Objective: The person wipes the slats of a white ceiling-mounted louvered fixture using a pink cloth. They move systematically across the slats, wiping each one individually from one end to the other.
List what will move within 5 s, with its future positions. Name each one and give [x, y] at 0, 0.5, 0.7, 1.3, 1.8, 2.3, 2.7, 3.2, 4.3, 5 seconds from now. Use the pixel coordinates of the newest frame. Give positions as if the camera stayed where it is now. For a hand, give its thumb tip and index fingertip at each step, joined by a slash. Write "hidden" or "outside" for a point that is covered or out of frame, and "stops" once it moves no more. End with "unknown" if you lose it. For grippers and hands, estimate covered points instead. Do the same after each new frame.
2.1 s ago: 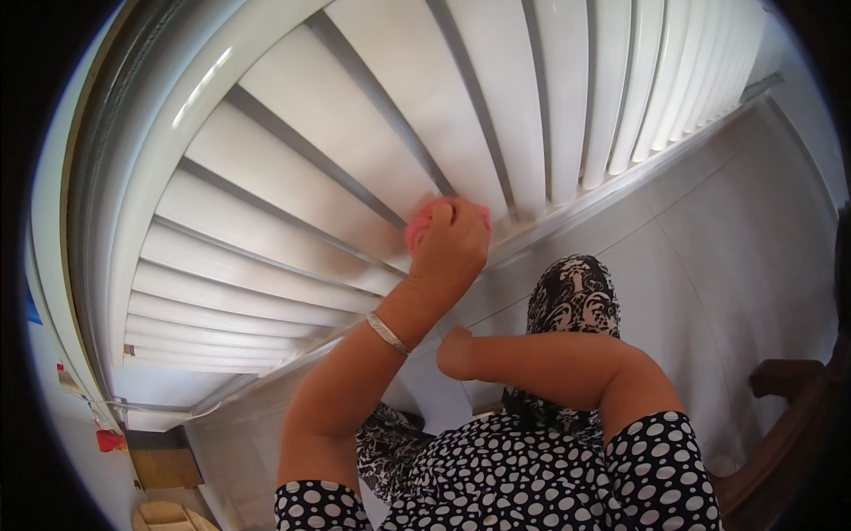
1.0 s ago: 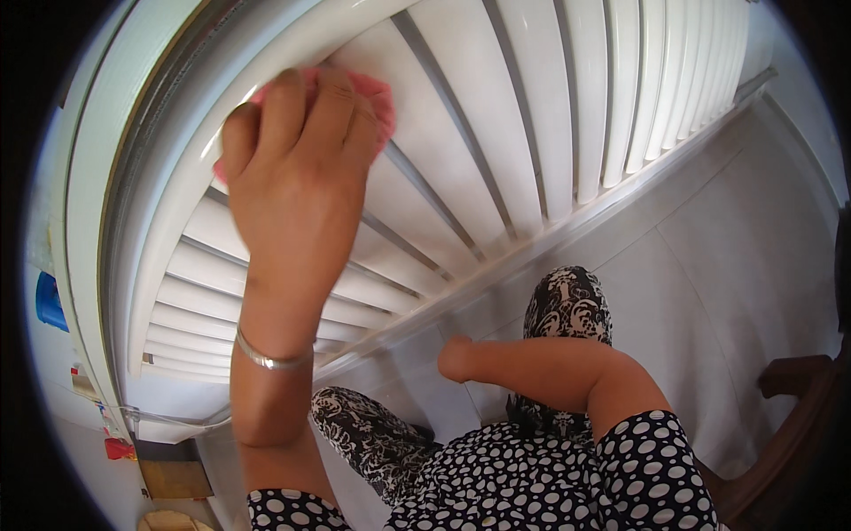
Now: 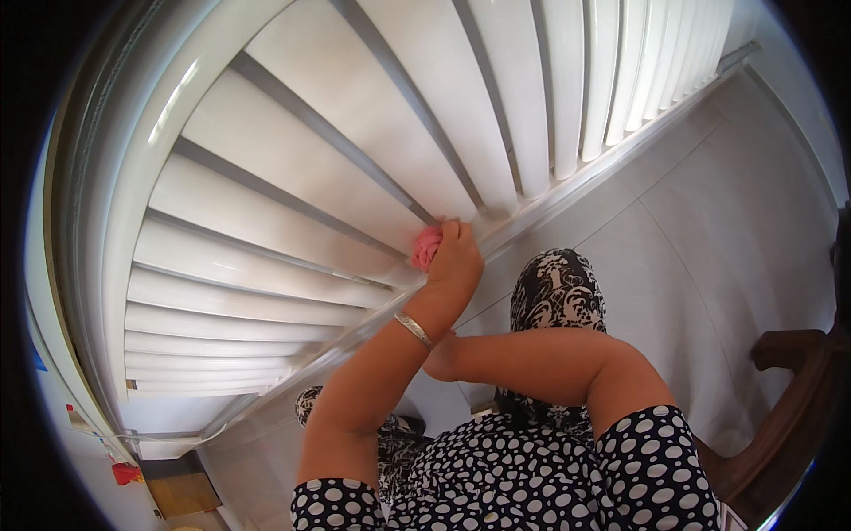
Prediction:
pink cloth: [431, 246] [440, 202] [371, 48] [375, 148] [465, 215] [434, 149] [364, 95] [435, 219] [361, 338] [361, 338]
left hand: [454, 260]/[452, 251] [445, 223]/[457, 195] [349, 83]/[366, 38] [413, 165]/[414, 146] [486, 234]/[483, 219] [455, 181]/[459, 150] [394, 122]/[403, 91] [458, 242]/[463, 229] [345, 344]/[352, 322] [370, 342]/[342, 314]
right hand: [434, 362]/[424, 354] [449, 370]/[439, 365] [449, 364]/[442, 360] [454, 366]/[444, 362] [431, 365]/[417, 354] [448, 372]/[439, 365] [453, 360]/[449, 358] [450, 362]/[448, 359] [370, 320]/[358, 316] [370, 370]/[344, 316]

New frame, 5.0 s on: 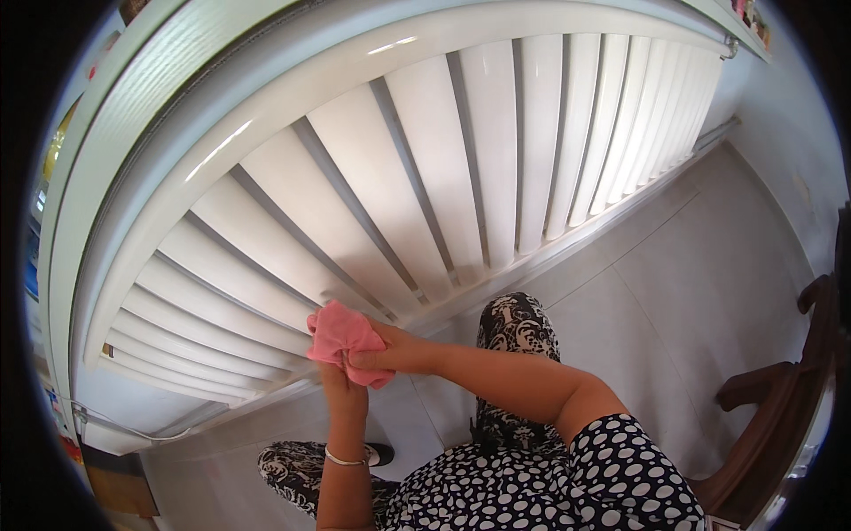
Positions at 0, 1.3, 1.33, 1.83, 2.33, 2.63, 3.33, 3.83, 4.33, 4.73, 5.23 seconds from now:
pink cloth: [346, 342] [529, 194] [529, 204] [531, 264] [538, 81] [536, 130] [526, 265] [578, 58] [561, 201] [550, 246] [565, 121]
left hand: [352, 348]/[332, 323] [309, 362]/[303, 357] [310, 362]/[303, 357] [313, 355]/[307, 355] [323, 365]/[316, 365] [333, 373]/[325, 370] [336, 375]/[329, 372] [334, 379]/[326, 375] [335, 387]/[326, 380] stops
right hand: [352, 363]/[335, 322] [523, 200]/[532, 176] [524, 211]/[533, 188] [523, 266]/[534, 257] [525, 81]/[551, 62] [534, 132]/[539, 119] [521, 267]/[530, 262] [580, 61]/[584, 44] [562, 193]/[566, 184] [548, 240]/[554, 237] [562, 117]/[571, 107]

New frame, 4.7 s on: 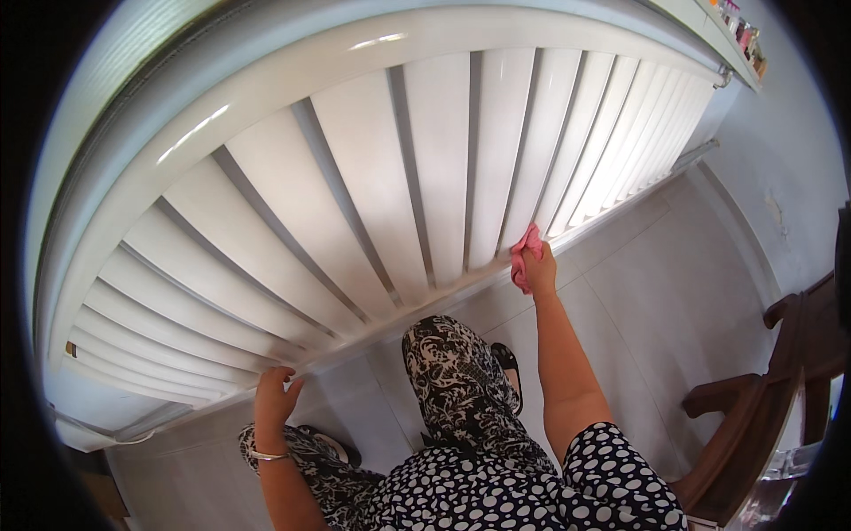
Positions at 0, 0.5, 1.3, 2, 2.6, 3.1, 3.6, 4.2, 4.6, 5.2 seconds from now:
pink cloth: [525, 254] [565, 138] [516, 260] [566, 83] [516, 250] [509, 250] [540, 101] [504, 259] [491, 264] [430, 105]
right hand: [525, 247]/[530, 245] [564, 135]/[573, 125] [507, 255]/[522, 254] [541, 83]/[587, 74] [503, 242]/[525, 242] [495, 249]/[520, 240] [507, 97]/[561, 95] [488, 253]/[515, 249] [483, 262]/[506, 257] [402, 115]/[460, 99]

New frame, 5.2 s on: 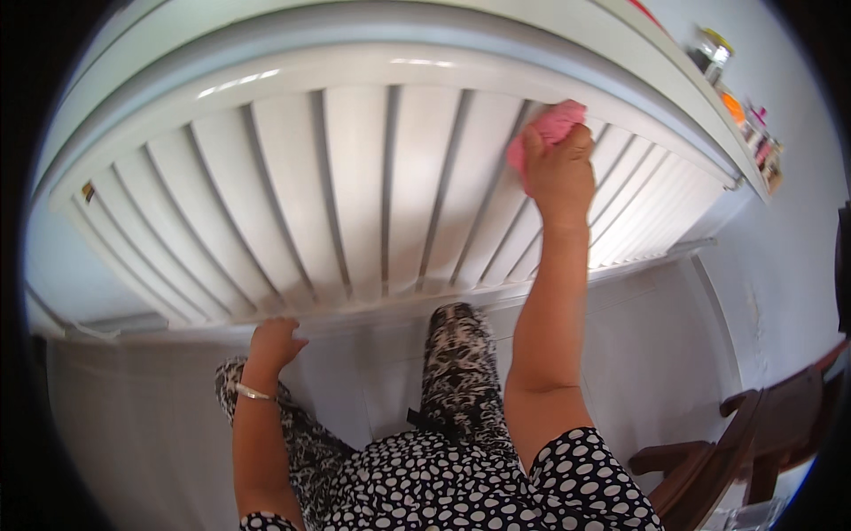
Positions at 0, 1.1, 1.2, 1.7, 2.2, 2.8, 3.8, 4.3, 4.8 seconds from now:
pink cloth: [545, 134] [461, 303] [459, 300] [472, 135] [436, 220] [431, 302] [420, 245] [428, 294] [375, 164]
right hand: [523, 131]/[566, 139] [450, 294]/[471, 295] [448, 289]/[469, 290] [462, 129]/[494, 106] [446, 232]/[430, 213] [427, 314]/[418, 306] [427, 257]/[413, 247] [418, 308]/[410, 298] [392, 170]/[371, 156]

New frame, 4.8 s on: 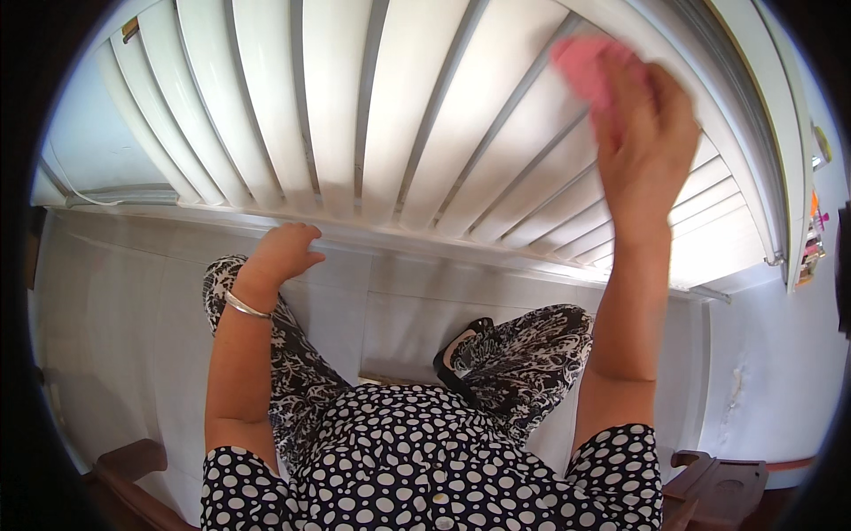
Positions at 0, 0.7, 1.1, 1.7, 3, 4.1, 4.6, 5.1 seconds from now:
pink cloth: [601, 73] [494, 210] [477, 235] [562, 76] [544, 2] [449, 229] [533, 38] [471, 173]
right hand: [611, 91]/[609, 62] [479, 227]/[467, 208] [461, 255]/[452, 240] [585, 83]/[567, 54] [569, 20]/outside [431, 250]/[425, 241] [541, 56]/[525, 21] [445, 197]/[437, 179]

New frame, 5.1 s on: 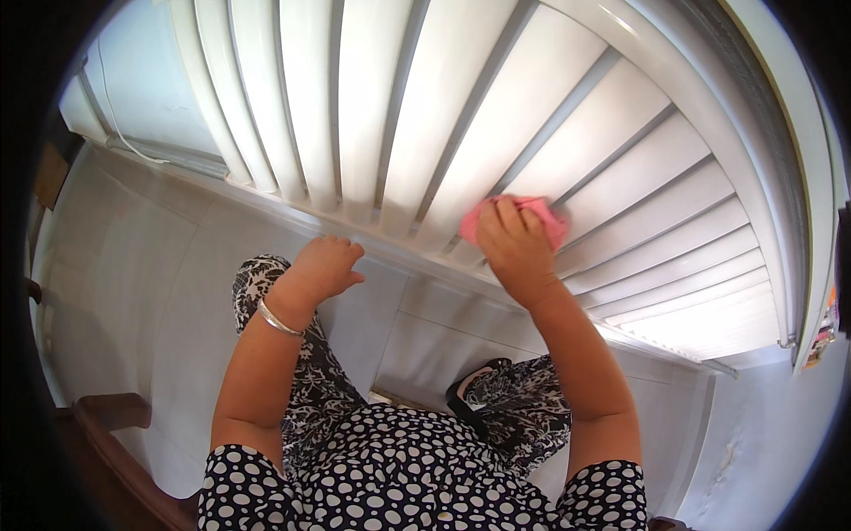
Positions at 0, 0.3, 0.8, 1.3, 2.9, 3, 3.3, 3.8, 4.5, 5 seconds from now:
pink cloth: [519, 219] [480, 260] [619, 143] [579, 198] [502, 136] [497, 148] [463, 222] [488, 235] [552, 189] [489, 264]
right hand: [490, 238]/[485, 218] [457, 274]/[453, 261] [619, 156]/[618, 120] [567, 204]/[565, 185] [485, 140]/[473, 121] [479, 151]/[467, 133] [444, 235]/[436, 221] [465, 254]/[458, 242] [530, 198]/[526, 179] [470, 281]/[466, 267]

